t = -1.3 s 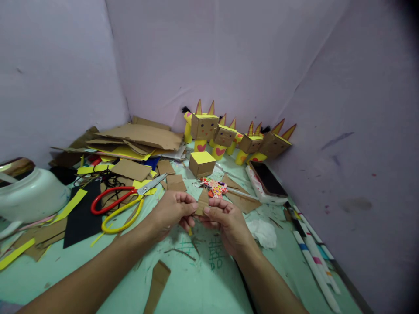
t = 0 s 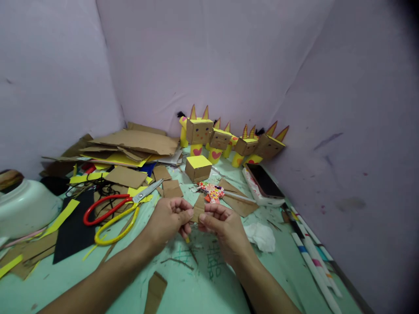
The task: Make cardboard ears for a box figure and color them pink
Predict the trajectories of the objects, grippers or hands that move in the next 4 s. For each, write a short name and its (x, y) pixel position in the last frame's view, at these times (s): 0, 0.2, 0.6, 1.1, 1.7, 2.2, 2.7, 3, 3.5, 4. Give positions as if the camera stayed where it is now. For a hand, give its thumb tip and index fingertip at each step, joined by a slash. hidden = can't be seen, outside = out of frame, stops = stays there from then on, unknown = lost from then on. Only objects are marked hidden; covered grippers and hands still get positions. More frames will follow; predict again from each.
left hand: (200, 212)/(192, 214) (199, 213)/(192, 215) (201, 214)/(192, 221) (201, 210)/(190, 218) (201, 215)/(197, 215) (200, 213)/(196, 213) (205, 213)/(195, 211) (205, 213)/(198, 217) (200, 210)/(196, 224) (201, 215)/(194, 223)
right hand: (197, 215)/(204, 209) (197, 217)/(204, 210) (197, 219)/(204, 211) (203, 210)/(205, 209) (205, 220)/(198, 216) (196, 216)/(203, 212) (199, 214)/(204, 209) (201, 213)/(204, 211) (200, 208)/(202, 210) (199, 209)/(200, 214)

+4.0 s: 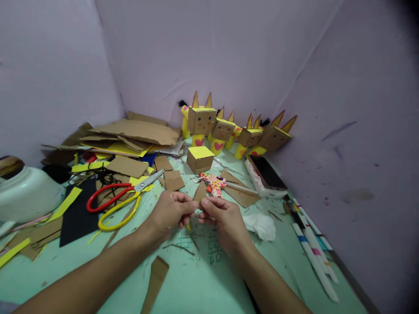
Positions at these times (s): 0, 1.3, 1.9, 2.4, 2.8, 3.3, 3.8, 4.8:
small cardboard triangle: (200, 196) (199, 199) (192, 205) (188, 212) (188, 210) (186, 192) (191, 199) (132, 156)
small cardboard triangle: (201, 194) (200, 198) (193, 205) (189, 214) (189, 211) (208, 193) hidden hidden
left hand: (202, 204)/(195, 211) (199, 204)/(192, 210) (196, 203)/(190, 206) (195, 199)/(188, 204) (198, 199)/(191, 202) (194, 192)/(182, 201) (197, 198)/(190, 205) (134, 155)/(130, 156)
right hand: (201, 198)/(201, 202) (201, 203)/(203, 205) (197, 211)/(195, 220) (195, 214)/(190, 229) (195, 211)/(189, 224) (211, 193)/(207, 197) (316, 243)/(300, 236) (186, 192)/(175, 185)

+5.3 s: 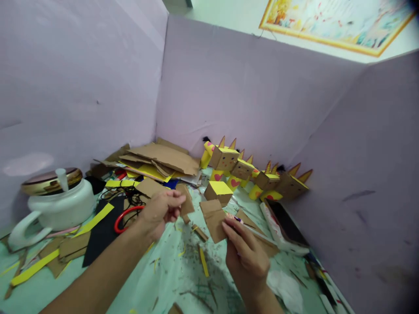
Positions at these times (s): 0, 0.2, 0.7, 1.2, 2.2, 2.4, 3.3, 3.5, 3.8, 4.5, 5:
small cardboard triangle: (185, 202) (207, 229) (214, 265) hidden hidden hidden (218, 240) (218, 243) (222, 241) (216, 248) (217, 248)
creased cardboard rectangle: (215, 220) (208, 220) (219, 261) (189, 216) (188, 215) (187, 213) (224, 241) (222, 246) (225, 239) (219, 246) (220, 247)
small cardboard rectangle: (181, 188) (181, 188) (181, 188) (182, 188) (182, 188) (188, 189) (225, 232) (224, 235) (225, 230) (221, 234) (221, 234)
larger flat cardboard piece: (151, 188) (151, 188) (151, 188) (154, 190) (131, 198) stops
left hand: (189, 199)/(183, 201) (210, 221)/(206, 225) (215, 259)/(213, 261) (190, 225)/(192, 219) (188, 228)/(192, 216) (186, 227)/(191, 220) (221, 225)/(215, 229) (223, 235)/(218, 237) (218, 237)/(213, 237) (227, 238)/(217, 236) (227, 241)/(219, 237)
right hand: (233, 234)/(220, 224) (224, 247)/(217, 228) (237, 229)/(229, 229) (165, 196)/(169, 192) (178, 187)/(181, 183) (183, 179)/(184, 175) (227, 230)/(220, 235) (227, 233)/(217, 239) (224, 248)/(219, 237) (225, 247)/(220, 250) (223, 255)/(215, 242)

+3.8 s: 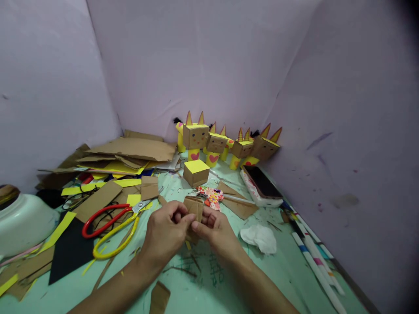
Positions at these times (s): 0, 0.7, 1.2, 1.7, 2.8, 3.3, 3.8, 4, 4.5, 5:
small cardboard triangle: (192, 217) (185, 226) (188, 225) (187, 223) (192, 227) (190, 226) (188, 225) (196, 217) (194, 222) (189, 225)
creased cardboard rectangle: (193, 215) (187, 223) (189, 223) (189, 221) (194, 224) (194, 222) (191, 223) (199, 216) (197, 220) (192, 224)
small cardboard rectangle: (195, 206) (190, 211) (192, 211) (191, 210) (199, 214) (199, 218) (196, 221) (202, 214) (200, 218) (196, 222)
left hand: (190, 214)/(186, 216) (195, 213)/(190, 214) (196, 216)/(193, 214) (193, 217)/(191, 216) (194, 229)/(194, 226) (186, 229)/(186, 222) (187, 231)/(188, 229) (179, 214)/(180, 203) (182, 214)/(181, 218) (191, 225)/(186, 229)
right hand: (189, 224)/(186, 215) (190, 223)/(189, 226) (190, 230)/(185, 220) (192, 230)/(185, 216) (196, 228)/(195, 216) (193, 231)/(200, 222) (185, 233)/(193, 228) (193, 222)/(196, 214) (190, 228)/(191, 220) (187, 232)/(189, 227)

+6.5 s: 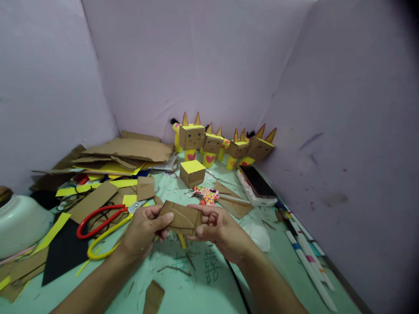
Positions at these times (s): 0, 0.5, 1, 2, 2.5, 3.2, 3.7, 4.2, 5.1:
small cardboard triangle: (178, 220) (177, 220) (185, 228) hidden hidden (177, 225) (180, 225) (180, 225) (193, 224)
creased cardboard rectangle: (181, 217) (180, 217) (188, 225) (185, 229) (185, 226) (181, 223) (183, 223) (183, 223) (196, 221)
small cardboard rectangle: (188, 216) (187, 217) (193, 222) (187, 228) (187, 225) (185, 221) (188, 220) (188, 221) (197, 217)
left hand: (179, 214)/(172, 220) (179, 215)/(174, 221) (186, 223)/(180, 232) (173, 215)/(172, 235) (172, 215)/(170, 235) (180, 222)/(177, 223) (182, 220)/(176, 223) (183, 221)/(178, 223) (108, 231)/(122, 209)
right hand: (194, 235)/(185, 208) (193, 238)/(183, 211) (184, 232)/(188, 221) (189, 231)/(187, 223) (187, 229)/(190, 221) (190, 218)/(182, 219) (186, 233)/(186, 217) (187, 233)/(187, 219) (193, 221)/(193, 215)

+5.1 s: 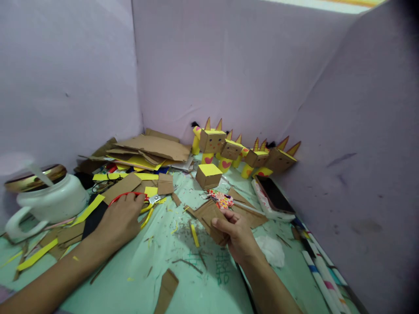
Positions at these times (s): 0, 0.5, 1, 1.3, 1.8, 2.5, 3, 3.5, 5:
scissors with red and yellow handles: (144, 203) (143, 185) (190, 197) (188, 198) (185, 200) (187, 201) (187, 202) (186, 202) (189, 219)
small cardboard triangle: (211, 223) (223, 216) (215, 220) (213, 221) (212, 220) (211, 222) (212, 223) (211, 224) (229, 213)
creased cardboard rectangle: (213, 221) (225, 212) (216, 217) (214, 217) (213, 217) (212, 219) (213, 221) (213, 221) (230, 210)
small cardboard rectangle: (215, 217) (226, 208) (217, 214) (216, 214) (215, 214) (214, 216) (215, 217) (214, 218) (232, 208)
left hand: (133, 216)/(144, 199) (161, 184)/(157, 189) (212, 209)/(200, 196) (212, 210)/(200, 196) (205, 204)/(197, 196) (211, 213)/(199, 199) (209, 213)/(198, 200) (208, 212)/(198, 200) (188, 221)/(201, 212)
right hand: (211, 220)/(211, 215) (225, 210)/(222, 203) (215, 216)/(212, 211) (213, 218)/(211, 213) (211, 219)/(208, 213) (210, 219)/(210, 215) (210, 220)/(207, 217) (209, 220)/(205, 217) (229, 209)/(224, 207)

